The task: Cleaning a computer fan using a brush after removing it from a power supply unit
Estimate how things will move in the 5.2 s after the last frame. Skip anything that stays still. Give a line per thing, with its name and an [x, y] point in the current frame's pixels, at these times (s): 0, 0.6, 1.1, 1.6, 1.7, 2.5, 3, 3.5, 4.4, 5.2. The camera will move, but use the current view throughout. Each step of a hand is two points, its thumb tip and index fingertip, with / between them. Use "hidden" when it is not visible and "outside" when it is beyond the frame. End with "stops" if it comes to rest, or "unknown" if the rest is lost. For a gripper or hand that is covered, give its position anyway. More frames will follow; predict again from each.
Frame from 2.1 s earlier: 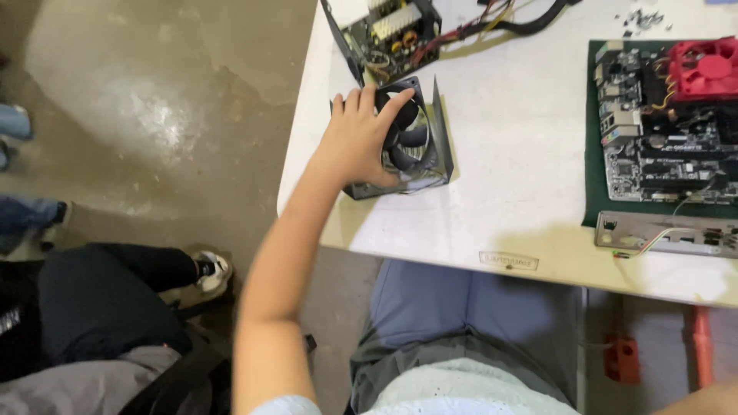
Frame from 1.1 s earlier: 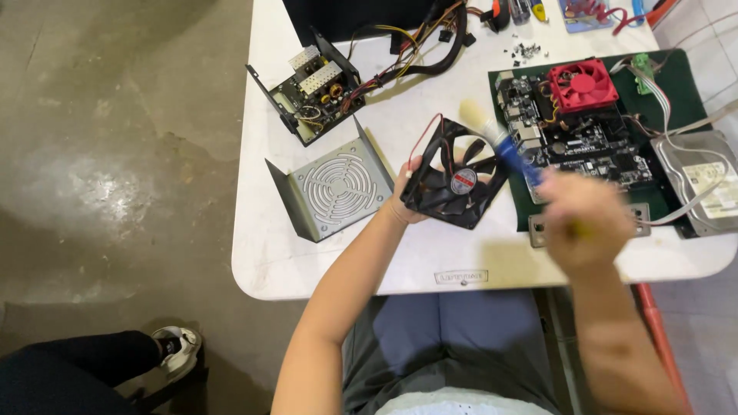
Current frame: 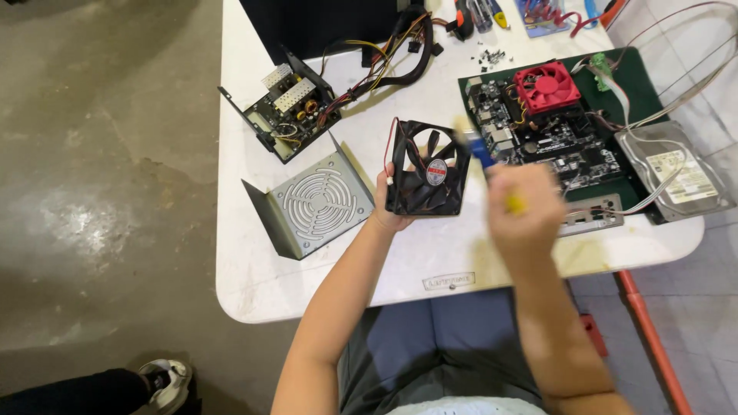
paintbrush with blue and yellow handle: [487, 161] [527, 160] [476, 260] [560, 226] [519, 211] [448, 225] [450, 211] [474, 188] [537, 152] [531, 157]
left hand: [389, 155]/[434, 143] [382, 150]/[434, 144] [385, 150]/[427, 142] [381, 165]/[429, 142] [387, 167]/[433, 143] [378, 152]/[426, 145] [373, 154]/[420, 142] [380, 159]/[425, 159] [384, 160]/[449, 165] [382, 158]/[450, 148]
right hand: [506, 174]/[496, 183] [546, 184]/[538, 184] [510, 289]/[498, 278] [609, 228]/[588, 238] [536, 227]/[532, 237] [465, 263]/[458, 243] [472, 245]/[466, 229] [493, 212]/[484, 205] [587, 161]/[581, 153] [572, 166]/[547, 156]

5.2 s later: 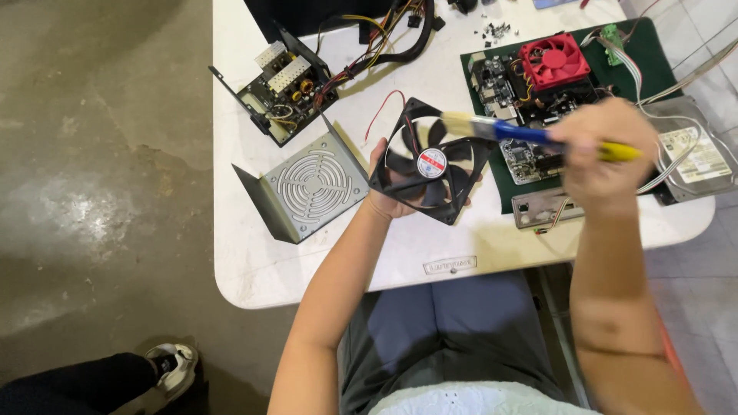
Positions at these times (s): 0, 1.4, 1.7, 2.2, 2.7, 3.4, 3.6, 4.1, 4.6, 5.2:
black computer fan: [431, 160] [425, 145] [427, 146] [425, 144] [426, 144] [439, 153] [461, 158] [473, 168] [477, 176] [429, 135]
paintbrush with blue and yellow handle: [537, 136] [504, 219] [501, 217] [465, 209] [460, 204] [574, 166] [592, 140] [515, 138] [529, 141] [539, 177]
left hand: [380, 140]/[451, 129] [375, 143]/[427, 130] [378, 147]/[427, 130] [379, 149]/[423, 129] [379, 140]/[423, 124] [439, 172]/[413, 110] [471, 206]/[446, 138] [479, 219]/[455, 155] [445, 175]/[444, 124] [391, 138]/[410, 131]
right hand: [581, 145]/[554, 135] [538, 233]/[533, 232] [547, 210]/[525, 222] [486, 242]/[483, 230] [475, 232]/[471, 221] [643, 221]/[632, 186] [669, 205]/[680, 146] [534, 171]/[533, 154] [522, 162]/[525, 161] [557, 210]/[575, 195]

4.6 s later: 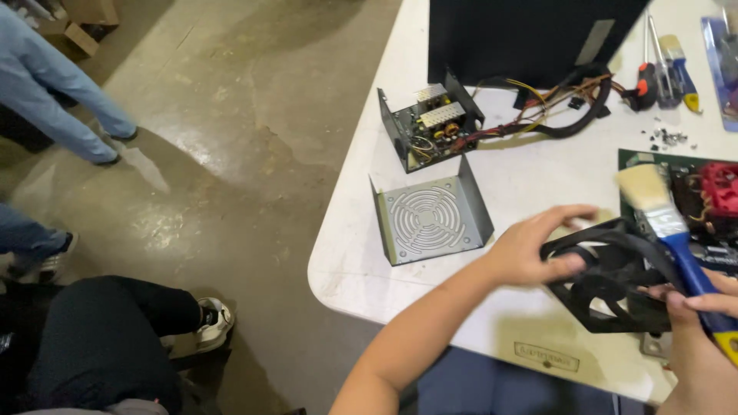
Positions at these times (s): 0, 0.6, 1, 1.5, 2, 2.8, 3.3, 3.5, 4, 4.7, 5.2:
black computer fan: [611, 277] [568, 216] [576, 215] [574, 213] [571, 211] [579, 219] stops
paintbrush with blue and yellow handle: [686, 263] [706, 309] [603, 280] [625, 284] [631, 299] [660, 331] [661, 310] [618, 321] [642, 304] [630, 315] [633, 322]
left hand: [581, 262]/[593, 212] [528, 204]/[546, 204] [533, 210]/[548, 202] [529, 205]/[548, 196] [529, 207]/[546, 190] [537, 211]/[554, 193] [539, 215]/[558, 196] [539, 215]/[554, 202] [534, 213]/[552, 194] [530, 209]/[548, 198] [533, 212]/[551, 202]
right hand: [670, 282]/[671, 281] [726, 356]/outside [605, 304]/[609, 307] [628, 315]/[632, 313] [649, 325]/[649, 317] [716, 347]/[712, 350] [724, 352]/[702, 338] [667, 335]/[638, 350] [693, 332]/[669, 322] [672, 343]/[656, 333] [685, 360]/[665, 347]

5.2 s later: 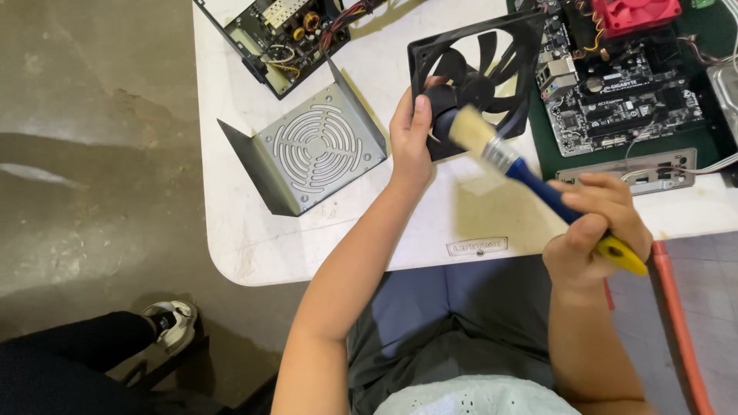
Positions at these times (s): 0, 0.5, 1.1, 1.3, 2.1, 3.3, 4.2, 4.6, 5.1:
black computer fan: [474, 89] [475, 88] [469, 83] [478, 86] [471, 84] [497, 94] [474, 84] [472, 84] [455, 82]
paintbrush with blue and yellow handle: [544, 190] [546, 167] [502, 188] [499, 183] [534, 194] [625, 184] [567, 153] [605, 162] [550, 194]
left hand: [422, 100]/[440, 81] [422, 101]/[441, 95] [423, 102]/[436, 92] [432, 107]/[440, 112] [434, 109]/[441, 110] [463, 141]/[458, 118] [441, 125]/[436, 123] [436, 120]/[433, 125] [415, 108]/[427, 104]
right hand: [596, 215]/[577, 204] [586, 210]/[575, 183] [507, 211]/[504, 208] [498, 209]/[497, 210] [543, 214]/[533, 209] [686, 190]/[649, 187] [596, 159]/[577, 154] [670, 175]/[643, 169] [577, 216]/[559, 199]

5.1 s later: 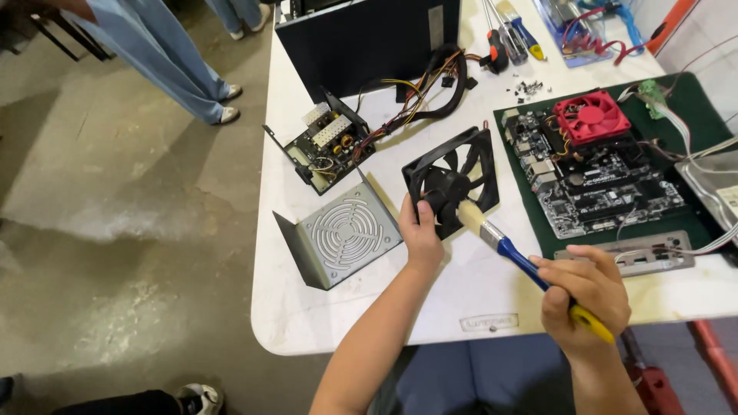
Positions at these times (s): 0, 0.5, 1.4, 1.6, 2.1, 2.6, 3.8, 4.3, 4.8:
black computer fan: [452, 183] [467, 188] [457, 185] [460, 186] [455, 186] [460, 184] [471, 191] [483, 194] [479, 192]
paintbrush with blue and yellow handle: [529, 270] [548, 256] [609, 234] [548, 260] [559, 249] [531, 272] [544, 260] [554, 250] [547, 245]
left hand: [420, 203]/[432, 199] [444, 204]/[438, 215] [432, 199]/[432, 207] [435, 201]/[435, 207] [429, 206]/[424, 203] [439, 202]/[434, 197] [448, 222]/[440, 219] [457, 227]/[448, 219] [456, 221]/[450, 209]
right hand: [551, 288]/[540, 275] [574, 272]/[568, 261] [609, 241]/[611, 229] [537, 261]/[534, 253] [551, 252]/[551, 242] [524, 265]/[525, 269] [542, 258]/[537, 253] [542, 252]/[547, 243] [535, 254]/[546, 240]

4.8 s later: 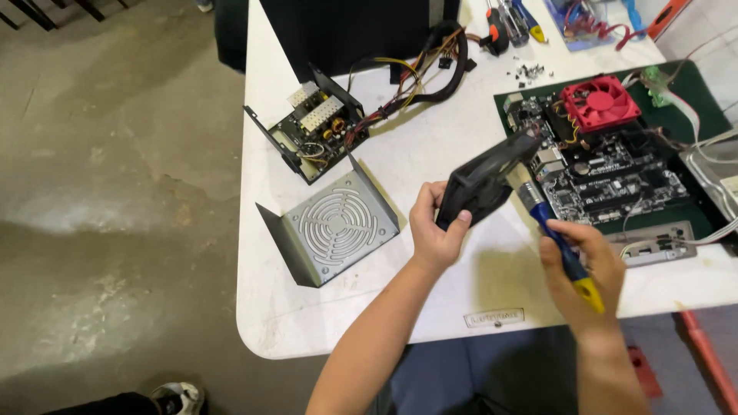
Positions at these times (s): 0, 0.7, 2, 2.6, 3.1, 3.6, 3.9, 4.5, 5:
paintbrush with blue and yellow handle: [555, 234] [543, 235] [565, 242] [518, 258] [577, 257] [563, 260] [528, 266] [544, 264] [616, 257]
left hand: [463, 210]/[455, 196] [459, 207]/[439, 207] [459, 206]/[440, 209] [443, 201]/[449, 197] [437, 198]/[439, 180] [441, 200]/[440, 185] [431, 197]/[436, 186] [438, 202]/[438, 188] [424, 191]/[427, 180]
right hand: [544, 244]/[553, 229] [536, 242]/[541, 231] [567, 234]/[562, 233] [507, 274]/[506, 261] [567, 262]/[570, 244] [562, 249]/[560, 254] [527, 258]/[528, 270] [540, 256]/[546, 264] [636, 249]/[638, 245]

